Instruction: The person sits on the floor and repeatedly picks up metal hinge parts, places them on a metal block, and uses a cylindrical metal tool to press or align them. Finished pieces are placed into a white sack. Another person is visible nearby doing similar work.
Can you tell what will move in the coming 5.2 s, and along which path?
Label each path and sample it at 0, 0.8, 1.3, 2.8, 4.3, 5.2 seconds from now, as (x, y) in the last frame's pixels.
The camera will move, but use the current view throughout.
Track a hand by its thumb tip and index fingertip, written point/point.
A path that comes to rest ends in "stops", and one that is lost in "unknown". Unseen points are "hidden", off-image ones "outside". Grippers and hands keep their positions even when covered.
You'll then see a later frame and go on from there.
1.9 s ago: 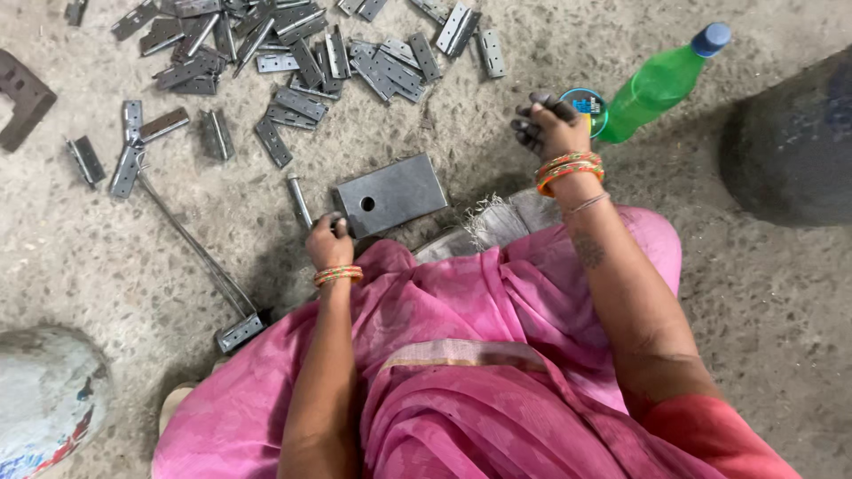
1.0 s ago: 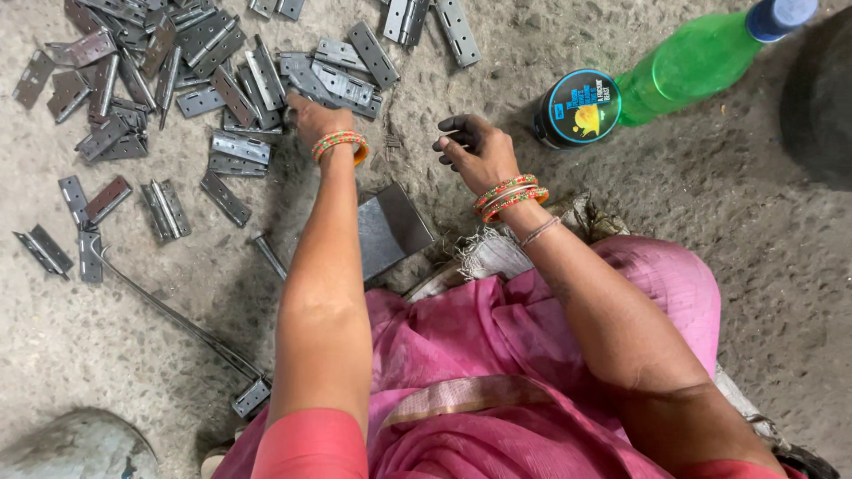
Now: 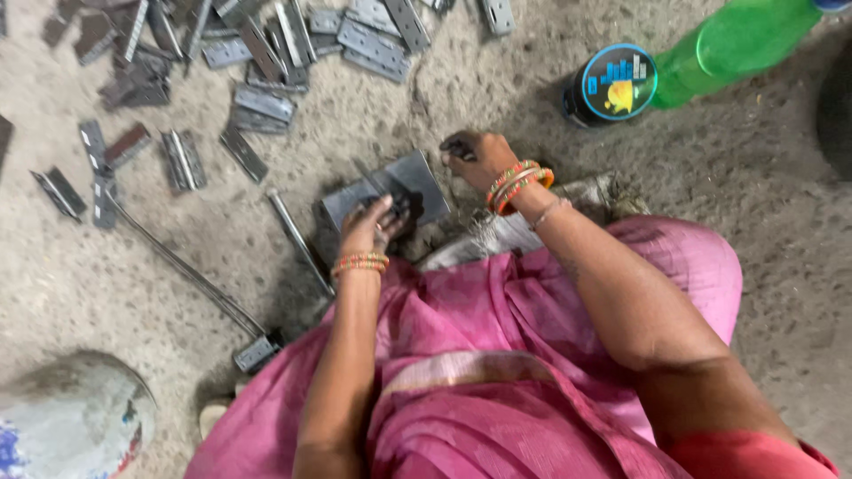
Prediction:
steel butt hinge: (379, 197) (449, 137) (450, 141) (483, 124) stops
steel butt hinge: (373, 43) (373, 43) (373, 43) (341, 18) (456, 135) (418, 172)
left hand: (385, 202)/(374, 197) (462, 175)/(451, 160) (447, 174)/(426, 139) (337, 23)/(323, 27) (462, 163)/(423, 126) (320, 221)/(312, 225)
right hand: (444, 158)/(446, 144) (460, 127)/(456, 122) (472, 120)/(470, 116) (520, 96)/(510, 81) (457, 122)/(461, 117) (441, 172)/(444, 153)

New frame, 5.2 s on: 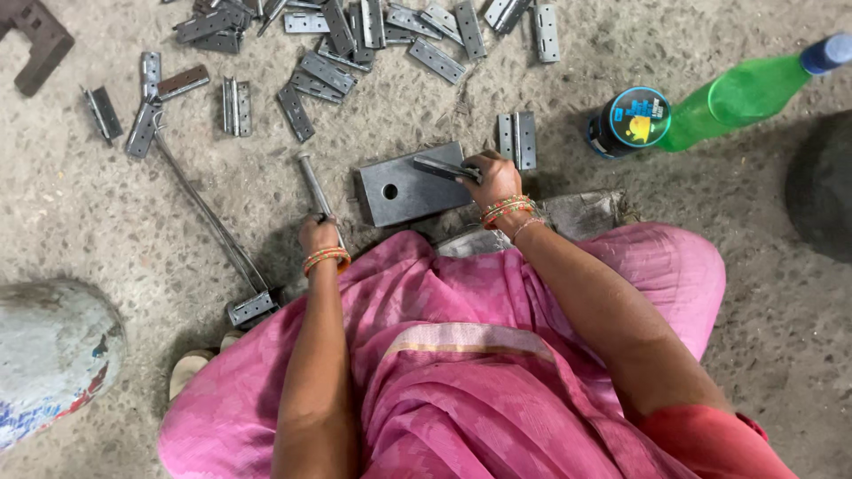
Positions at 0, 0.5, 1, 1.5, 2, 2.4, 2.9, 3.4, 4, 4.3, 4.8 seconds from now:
long steel bolt tool: (318, 197) (297, 229) (412, 128) (426, 161) (425, 186) (411, 175) (364, 181) (330, 185) (331, 203) stops
steel butt hinge: (446, 169) (444, 169) (444, 169) (448, 168) (456, 169) (457, 169) (462, 167) (531, 132) (535, 123) stops
steel butt hinge: (435, 60) (435, 60) (435, 60) (435, 60) (435, 60) (435, 60) (435, 60) (435, 60) (434, 62) (435, 62) (403, 71)
left hand: (335, 204)/(325, 207) (331, 206)/(334, 188) (400, 183)/(389, 192) (414, 189)/(402, 198) (404, 216)/(391, 216) (399, 211)/(387, 216) (358, 203)/(351, 219) (333, 210)/(324, 204) (430, 88)/(434, 78) (445, 72)/(448, 68) (401, 81)/(402, 60)
right hand: (460, 180)/(466, 164) (509, 128)/(514, 107) (495, 145)/(492, 123) (452, 177)/(469, 146) (463, 184)/(504, 175) (462, 185)/(486, 177) (469, 172)/(484, 167) (537, 116)/(551, 112) (503, 127)/(507, 122) (493, 133)/(493, 128) (488, 132)/(485, 126)

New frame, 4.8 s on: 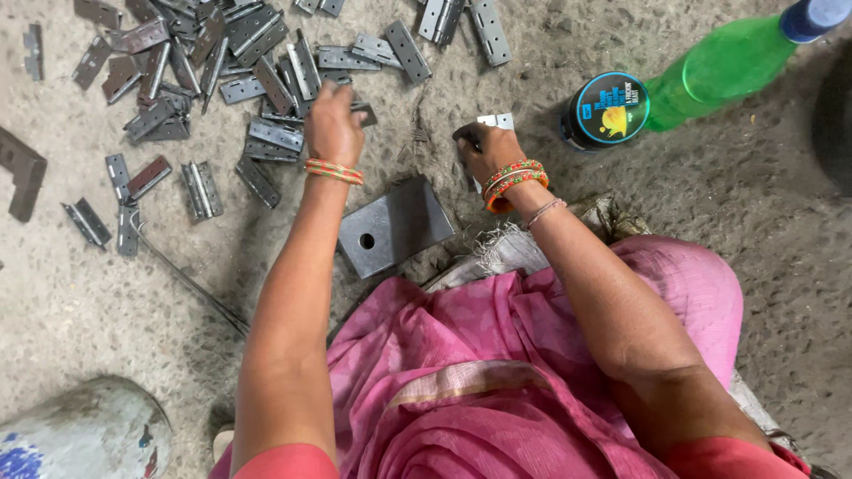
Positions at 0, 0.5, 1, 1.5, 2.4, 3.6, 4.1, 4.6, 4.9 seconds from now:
steel butt hinge: (349, 114) (367, 213) (438, 181) (430, 190) (492, 151) (463, 143) (463, 143) hidden hidden
steel butt hinge: (407, 52) (407, 52) (407, 52) (407, 52) (407, 52) (290, 129) (433, 186) (448, 155) (444, 156)
left hand: (358, 114)/(353, 93) (376, 232)/(358, 225) (438, 209)/(428, 202) (421, 211)/(421, 206) (428, 148)/(424, 145) (326, 162)/(313, 157) (436, 206)/(424, 198) (440, 177)/(442, 166) (437, 184)/(435, 172)
right hand: (462, 141)/(458, 134) (442, 168)/(442, 161) (428, 177)/(450, 149) (436, 187)/(446, 156) (497, 142)/(497, 120) (472, 123)/(461, 114) (427, 172)/(449, 154) (452, 133)/(450, 119) (458, 138)/(458, 128)

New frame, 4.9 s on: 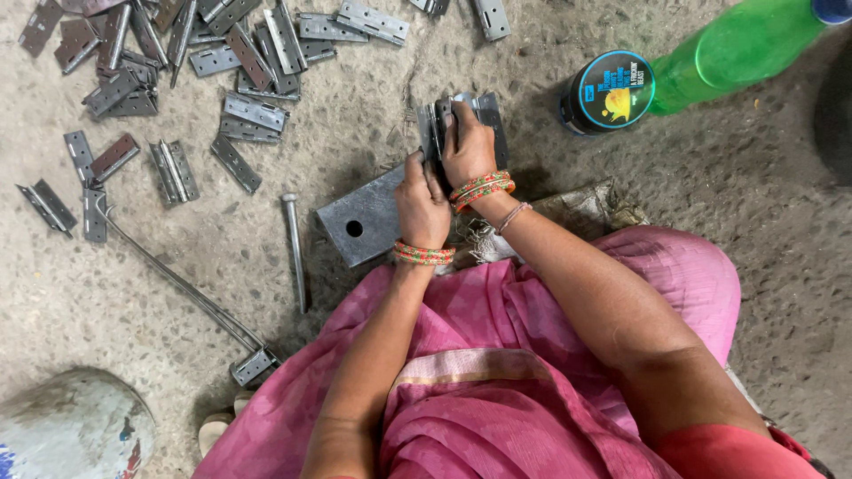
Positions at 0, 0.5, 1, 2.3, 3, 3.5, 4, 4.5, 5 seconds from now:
steel butt hinge: (437, 138) (430, 148) (330, 156) hidden hidden hidden hidden hidden hidden
steel butt hinge: (491, 17) (491, 17) (491, 17) outside (415, 96) (368, 194) (360, 182) (434, 203) (454, 212)
left hand: (428, 167)/(426, 154) (412, 168)/(420, 160) (350, 165)/(348, 158) (497, 25)/(461, 4) (402, 81)/(407, 86) (362, 191)/(358, 192) (367, 179)/(355, 183) (432, 194)/(421, 190) (456, 204)/(441, 192)
right hand: (450, 118)/(450, 108) (441, 117)/(442, 109) (443, 98)/(436, 91) (601, 14)/outside (547, 21)/outside (503, 36)/(494, 21) (444, 114)/(438, 104) (439, 158)/(435, 143) (456, 170)/(458, 161)

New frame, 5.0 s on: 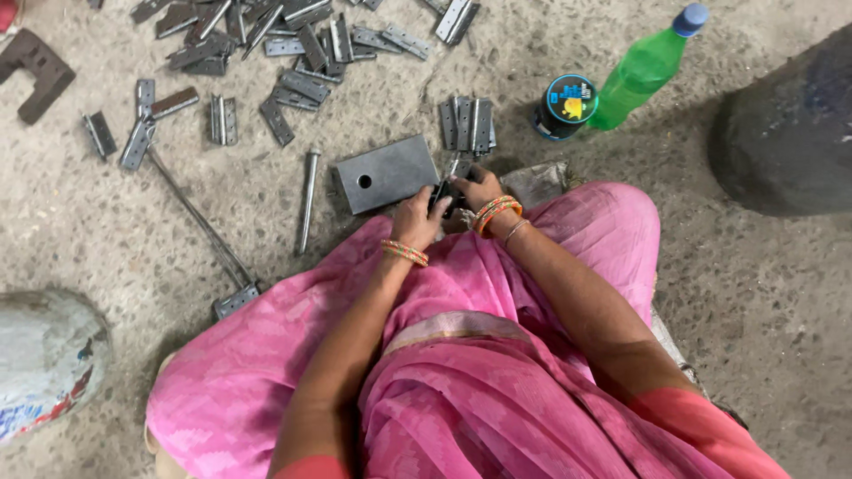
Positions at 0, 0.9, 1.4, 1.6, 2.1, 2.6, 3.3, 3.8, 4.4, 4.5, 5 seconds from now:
long steel bolt tool: (307, 201) (317, 181) (373, 158) (394, 172) (391, 168) (366, 149) (398, 169) (384, 155) (382, 193) stops
steel butt hinge: (446, 188) (419, 166) (420, 174) (423, 176) (419, 174) (417, 173) (435, 174) (441, 170) (454, 155) (469, 134) hidden
left hand: (446, 199)/(434, 189) (331, 204)/(324, 212) (381, 187)/(371, 188) (393, 206)/(383, 208) (395, 195)/(384, 195) (377, 184)/(367, 196) (391, 207)/(377, 213) (384, 197)/(373, 197) (380, 223)/(372, 232) stops
right hand: (448, 174)/(451, 171) (419, 179)/(421, 144) (430, 182)/(441, 174) (435, 182)/(441, 175) (431, 183)/(442, 173) (424, 188)/(434, 155) (435, 184)/(459, 177) (442, 182)/(477, 168) (450, 155)/(467, 153) (469, 137)/(486, 136) (468, 133)/(510, 116)

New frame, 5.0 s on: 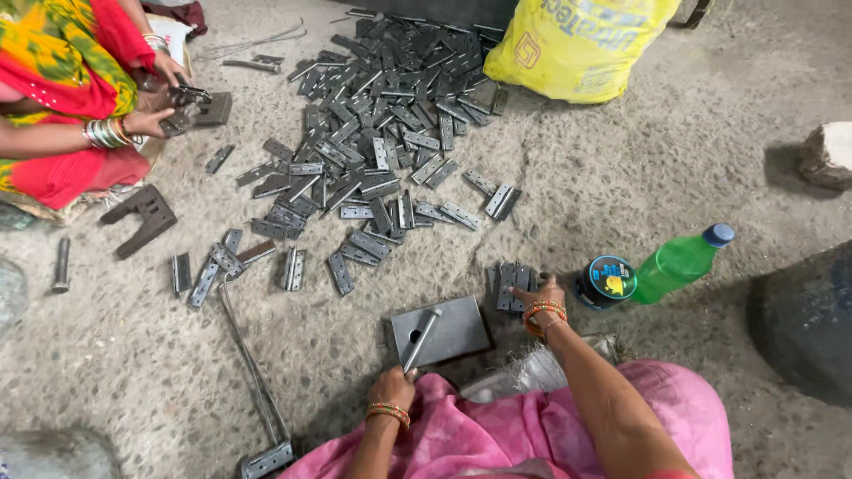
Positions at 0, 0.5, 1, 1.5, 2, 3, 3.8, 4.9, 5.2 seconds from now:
long steel bolt tool: (419, 342) (420, 344) (418, 342) (417, 340) (406, 341) (490, 282) (496, 269) (479, 268) (486, 303)
left hand: (413, 369)/(402, 377) (413, 372)/(402, 381) (412, 370)/(400, 380) (409, 368)/(397, 378) (401, 368)/(387, 379) (473, 320)/(463, 328) (486, 310)/(481, 303) (468, 309)/(464, 313) (473, 328)/(463, 333)
right hand: (504, 286)/(543, 273) (491, 292)/(534, 278) (491, 289)/(512, 298) (502, 276)/(521, 267) (493, 290)/(509, 278) (482, 299)/(492, 283) (485, 297)/(496, 280) stops

